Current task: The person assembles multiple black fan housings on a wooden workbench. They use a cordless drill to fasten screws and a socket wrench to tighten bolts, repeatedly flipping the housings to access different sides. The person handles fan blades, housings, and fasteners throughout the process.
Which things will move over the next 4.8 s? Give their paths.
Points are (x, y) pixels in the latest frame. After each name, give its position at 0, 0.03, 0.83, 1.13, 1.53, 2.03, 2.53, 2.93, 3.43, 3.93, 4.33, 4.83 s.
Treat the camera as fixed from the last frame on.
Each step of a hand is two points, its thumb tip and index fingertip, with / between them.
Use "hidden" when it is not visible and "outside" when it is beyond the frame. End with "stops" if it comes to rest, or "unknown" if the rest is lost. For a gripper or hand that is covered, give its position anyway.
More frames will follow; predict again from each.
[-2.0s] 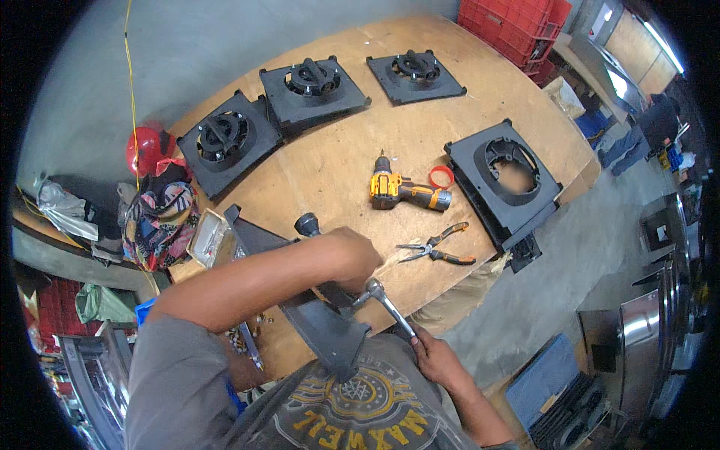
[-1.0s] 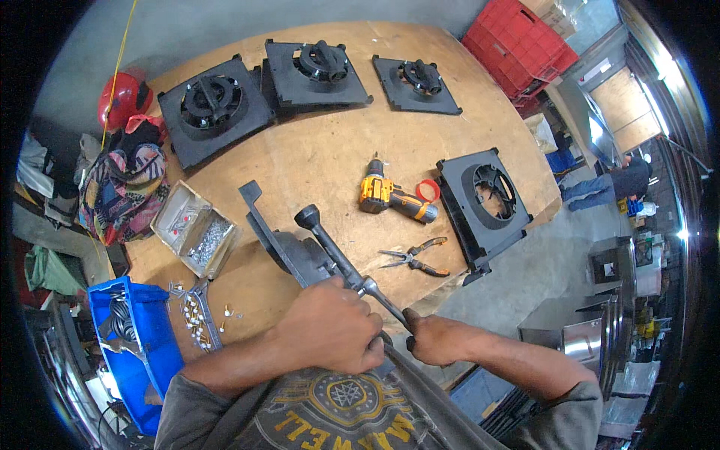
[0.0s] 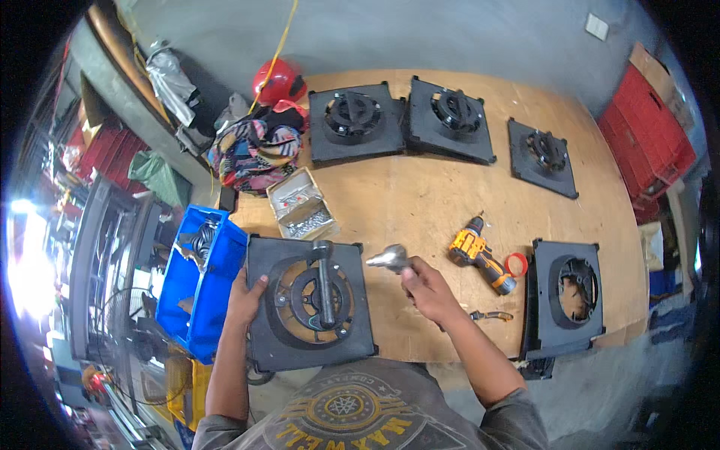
black square housing with mounted ring and pipe: (311, 301) (310, 302) (294, 295) (295, 295) (291, 296) (291, 296) (292, 296) (288, 297) (291, 288) (292, 286) (298, 289) (302, 292)
chrome socket wrench: (407, 270) (400, 268) (377, 252) (383, 290) (378, 246) (372, 233) (388, 281) (375, 233) (394, 262) (391, 244) (380, 274) (373, 233)
left hand: (266, 278)/(256, 261) (265, 278)/(254, 262) (273, 282)/(263, 276) (274, 283)/(263, 278) (274, 280)/(262, 274) (274, 279)/(264, 274) (276, 280)/(265, 275) (277, 282)/(266, 276) (276, 278)/(264, 274) (277, 278)/(266, 272) (276, 277)/(265, 269) (275, 276)/(261, 264)
right hand: (400, 278)/(399, 274) (388, 272)/(390, 270) (361, 265)/(358, 254) (357, 272)/(363, 273) (358, 268)/(362, 250) (363, 270)/(362, 248) (353, 269)/(364, 264) (369, 268)/(365, 245) (363, 277)/(380, 260) (373, 275)/(378, 254) (351, 269)/(367, 271) (361, 271)/(362, 248)

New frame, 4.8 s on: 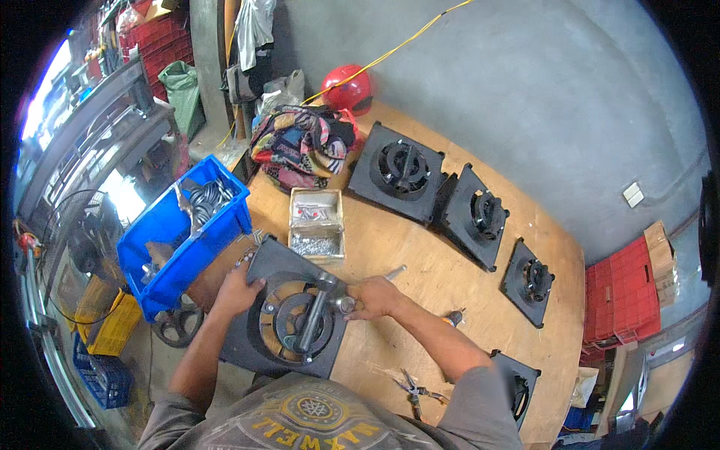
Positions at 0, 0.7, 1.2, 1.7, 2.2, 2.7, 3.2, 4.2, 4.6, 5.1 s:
black square housing with mounted ring and pipe: (288, 313) (292, 313) (323, 313) (420, 305) (543, 272) (528, 271) stops
chrome socket wrench: (371, 288) (365, 328) (405, 358) stops
black square housing with open center: (515, 388) (515, 388) (515, 388) (515, 388) (515, 388) (515, 388) (510, 400) (560, 400) (529, 368) (319, 327)
left hand: (263, 281)/(253, 261) (261, 281)/(256, 264) (291, 270)/(292, 250) (468, 312)/(481, 284) (373, 196)/(378, 175) (256, 277)/(258, 265) (283, 307)/(289, 295) (286, 329)/(291, 313) (428, 319)/(433, 295) (266, 303)/(264, 303)
right hand: (346, 317)/(354, 296) (331, 317)/(349, 314) (385, 339)/(401, 322) (410, 346)/(417, 333) (558, 298)/(553, 306) (532, 264)/(535, 268) (494, 362)/(508, 359) (552, 415)/(572, 401) outside/(546, 413) (356, 353)/(353, 347)

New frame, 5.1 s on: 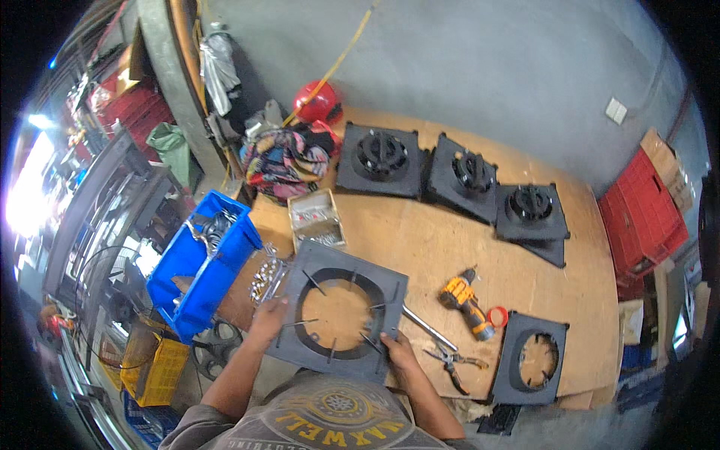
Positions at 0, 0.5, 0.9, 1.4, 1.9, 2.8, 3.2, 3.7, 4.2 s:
chrome socket wrench: (429, 327) (429, 327) (440, 302) stops
black square housing with open center: (338, 313) (341, 307) (339, 309) (361, 313) (360, 322) (326, 306) (348, 315) (351, 314) (354, 313)
pliers with orange and black handles: (452, 362) (452, 362) (452, 362) (467, 348) stops
left hand: (286, 302)/(286, 305) (287, 297)/(283, 308) (290, 300)/(290, 305) (312, 312)/(316, 306) (305, 330)/(309, 323) (269, 328)/(265, 325) (292, 338)/(284, 336) (293, 336)/(284, 333) (292, 328)/(284, 328)
right hand: (381, 333)/(379, 329) (386, 317)/(397, 310) (426, 309)/(439, 302) (458, 345)/(474, 339) (461, 406)/(469, 405) (425, 387)/(427, 389) (416, 402)/(422, 400) (415, 407)/(421, 404) (481, 440)/(480, 435)

